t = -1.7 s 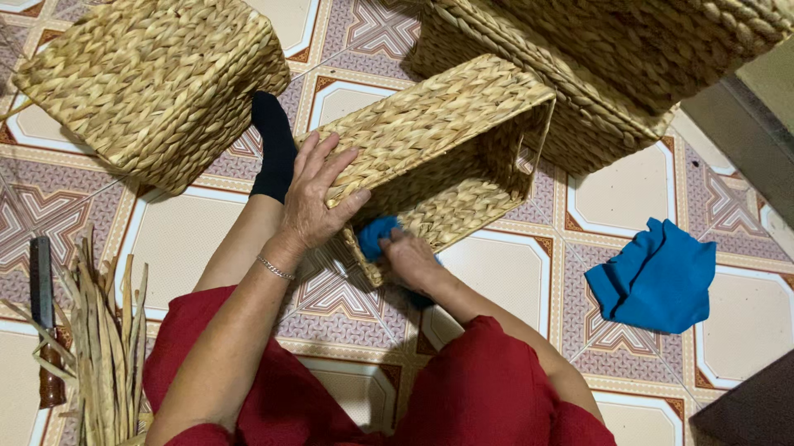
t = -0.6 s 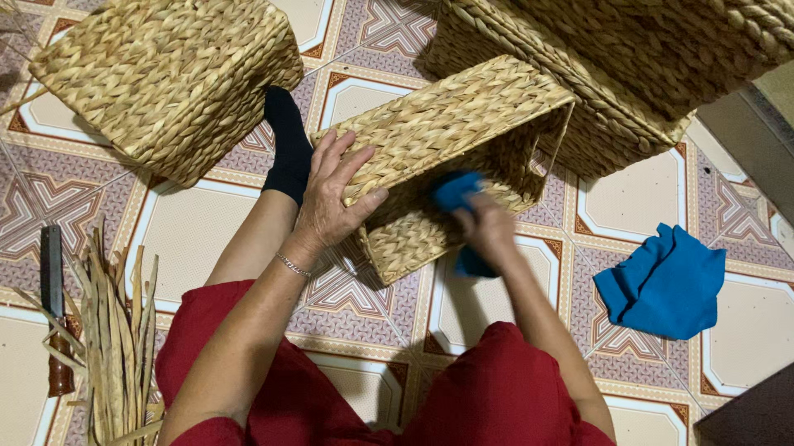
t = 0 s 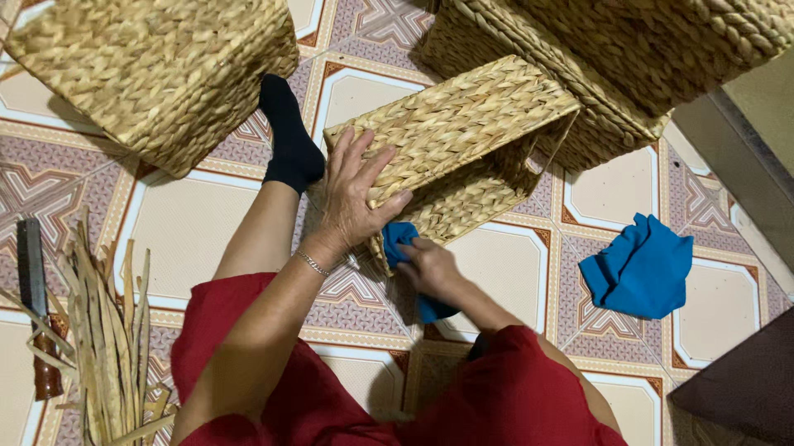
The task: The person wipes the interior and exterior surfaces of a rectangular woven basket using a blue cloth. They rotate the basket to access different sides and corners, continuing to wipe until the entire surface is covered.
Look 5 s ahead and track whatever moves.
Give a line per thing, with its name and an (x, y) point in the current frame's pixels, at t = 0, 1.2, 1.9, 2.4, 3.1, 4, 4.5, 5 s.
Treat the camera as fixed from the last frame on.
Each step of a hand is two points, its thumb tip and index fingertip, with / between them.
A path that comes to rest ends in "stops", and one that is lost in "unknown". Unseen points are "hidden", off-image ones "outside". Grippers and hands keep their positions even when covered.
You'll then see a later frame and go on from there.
blue wiping cloth: (403, 250) (497, 182) (395, 236) (468, 186) (504, 180) (507, 193) (401, 243) (490, 173)
right hand: (406, 265)/(404, 247) (480, 198)/(494, 183) (410, 258)/(390, 242) (457, 204)/(459, 192) (497, 204)/(495, 185) (509, 216)/(505, 194) (411, 265)/(397, 246) (471, 193)/(477, 183)

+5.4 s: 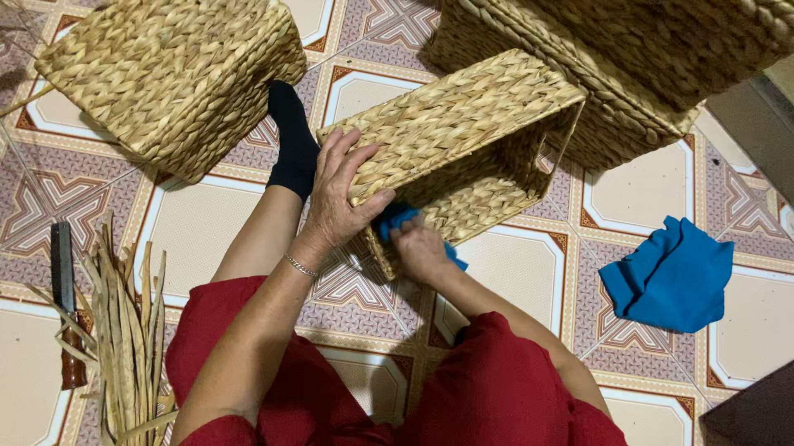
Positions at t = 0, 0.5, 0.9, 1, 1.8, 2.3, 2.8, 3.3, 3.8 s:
rectangular woven basket with handle slots: (450, 154) (448, 159) (454, 165) (454, 165) (431, 160) (399, 139) (434, 149) (438, 148) (442, 142)
blue wiping cloth: (398, 223) (493, 182) (398, 238) (400, 246) (524, 199) (458, 266) (453, 195) (431, 254) (433, 208)
left hand: (392, 195)/(374, 148) (391, 196)/(373, 149) (391, 199)/(374, 154) (391, 199)/(371, 155) (367, 232)/(335, 182) (335, 165)/(362, 111) (435, 169)/(434, 145) (444, 171)/(438, 148) (448, 168)/(442, 149)
right hand: (400, 255)/(394, 239) (480, 202)/(493, 184) (414, 253)/(406, 241) (405, 267)/(402, 249) (526, 187)/(536, 169) (459, 256)/(454, 243) (454, 219)/(457, 193) (412, 254)/(409, 237) (431, 236)/(426, 214)

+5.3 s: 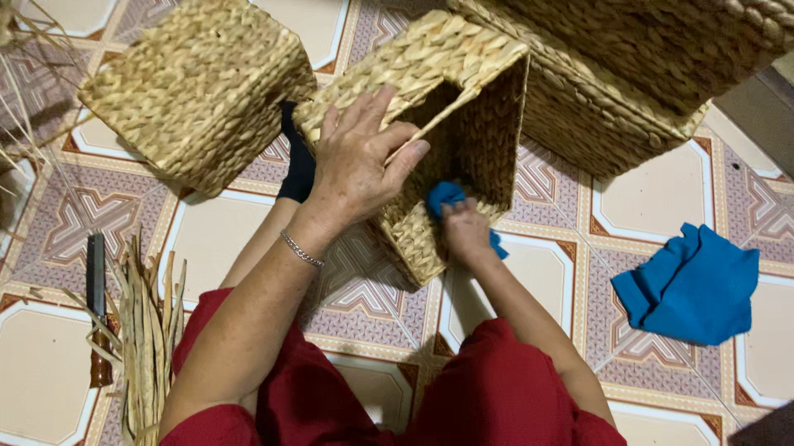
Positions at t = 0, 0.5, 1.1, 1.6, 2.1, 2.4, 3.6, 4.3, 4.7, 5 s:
rectangular woven basket with handle slots: (422, 139) (420, 139) (419, 135) (419, 130) (424, 131) (423, 132) (434, 143) stops
blue wiping cloth: (449, 202) (436, 222) (418, 254) (456, 202) (443, 201) (440, 197) (425, 249) (422, 270) (442, 234) (427, 287)
right hand: (448, 221)/(445, 208) (438, 234)/(437, 218) (415, 261)/(414, 243) (456, 231)/(450, 203) (437, 216)/(438, 198) (432, 221)/(431, 208) (421, 246)/(416, 228) (409, 266)/(408, 254) (438, 232)/(435, 222) (413, 268)/(418, 261)

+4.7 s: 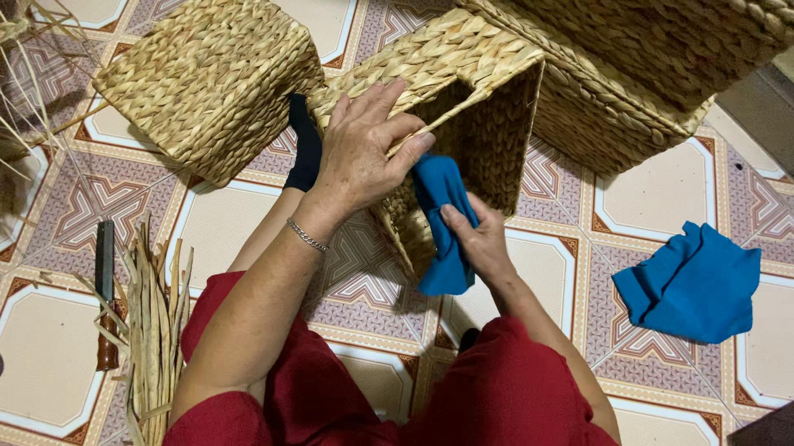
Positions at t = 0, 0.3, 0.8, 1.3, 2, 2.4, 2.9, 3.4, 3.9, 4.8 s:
rectangular woven basket with handle slots: (434, 134) (439, 132) (431, 135) (451, 128) (448, 130) (443, 128) (443, 126) (440, 133) (441, 142) (439, 143)
blue wiping cloth: (444, 221) (429, 274) (456, 214) (486, 254) (472, 207) (434, 282) (455, 206) (439, 232) (433, 228) (423, 251)
left hand: (429, 143)/(419, 133) (427, 138)/(418, 131) (429, 144)/(418, 131) (458, 188)/(446, 161) (455, 179)/(443, 156) (448, 176)/(437, 153) (444, 168)/(432, 147) (437, 161)/(427, 142) (438, 164)/(429, 146) (440, 171)/(429, 149)
right hand: (440, 219)/(438, 209) (414, 256)/(420, 249) (447, 206)/(451, 189) (436, 232)/(439, 219) (451, 225)/(455, 214) (417, 252)/(415, 235) (438, 232)/(445, 222) (432, 238)/(434, 220) (434, 259)/(429, 241) (435, 275)/(419, 249)

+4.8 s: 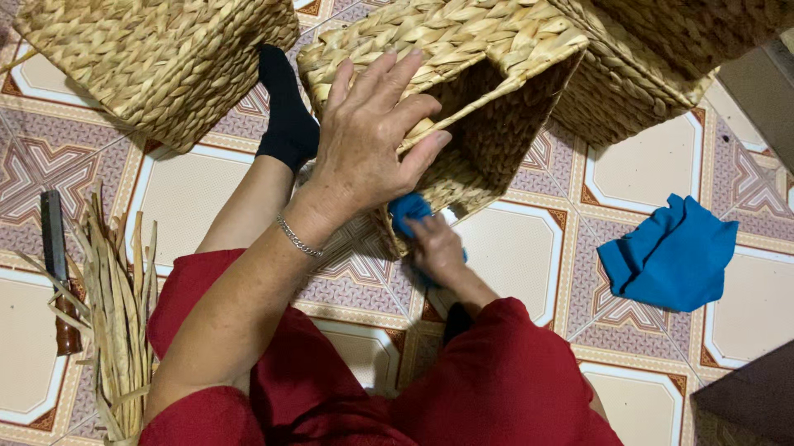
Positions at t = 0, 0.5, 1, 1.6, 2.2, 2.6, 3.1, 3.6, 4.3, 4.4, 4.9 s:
rectangular woven basket with handle slots: (444, 105) (445, 108) (449, 107) (450, 102) (454, 99) (450, 102) (461, 100) (464, 100) (460, 100) (458, 105) (462, 99)
blue wiping cloth: (412, 218) (473, 185) (410, 226) (434, 224) (420, 233) (454, 185) (439, 202) (420, 209) (427, 196) (406, 231) (465, 178)
right hand: (424, 243)/(408, 216) (469, 221)/(476, 186) (420, 253)/(403, 227) (421, 218)/(425, 196) (438, 267)/(418, 234) (453, 198)/(457, 171) (439, 221)/(439, 198) (422, 225)/(423, 208) (422, 223)/(419, 208) (403, 238)/(402, 220) (461, 202)/(460, 182)

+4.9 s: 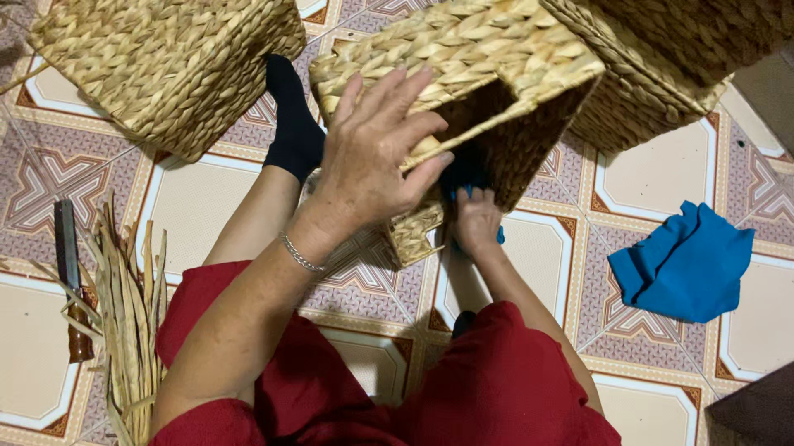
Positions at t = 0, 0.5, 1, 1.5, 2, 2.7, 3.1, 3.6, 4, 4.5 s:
rectangular woven basket with handle slots: (457, 111) (455, 118) (423, 123) (421, 109) (431, 113) (392, 154) (397, 150) (428, 166) stops
blue wiping cloth: (466, 186) (429, 246) (591, 182) (526, 190) (524, 199) (433, 288) (485, 218) (440, 267) (407, 304) (435, 251)
left hand: (446, 158)/(438, 130) (437, 157)/(430, 123) (389, 195)/(334, 149) (388, 197)/(333, 154) (342, 146)/(351, 128) (346, 141)/(306, 106) (340, 153)/(307, 113) (362, 208)/(340, 168) (350, 188)/(330, 155) (349, 196)/(332, 166)
right hand: (463, 210)/(462, 191) (418, 245)/(425, 222) (580, 188)/(592, 178) (514, 180)/(536, 171) (516, 184)/(537, 176) (425, 267)/(428, 253) (477, 217)/(490, 191) (437, 181)/(445, 165) (388, 269)/(378, 253) (441, 177)/(453, 173)

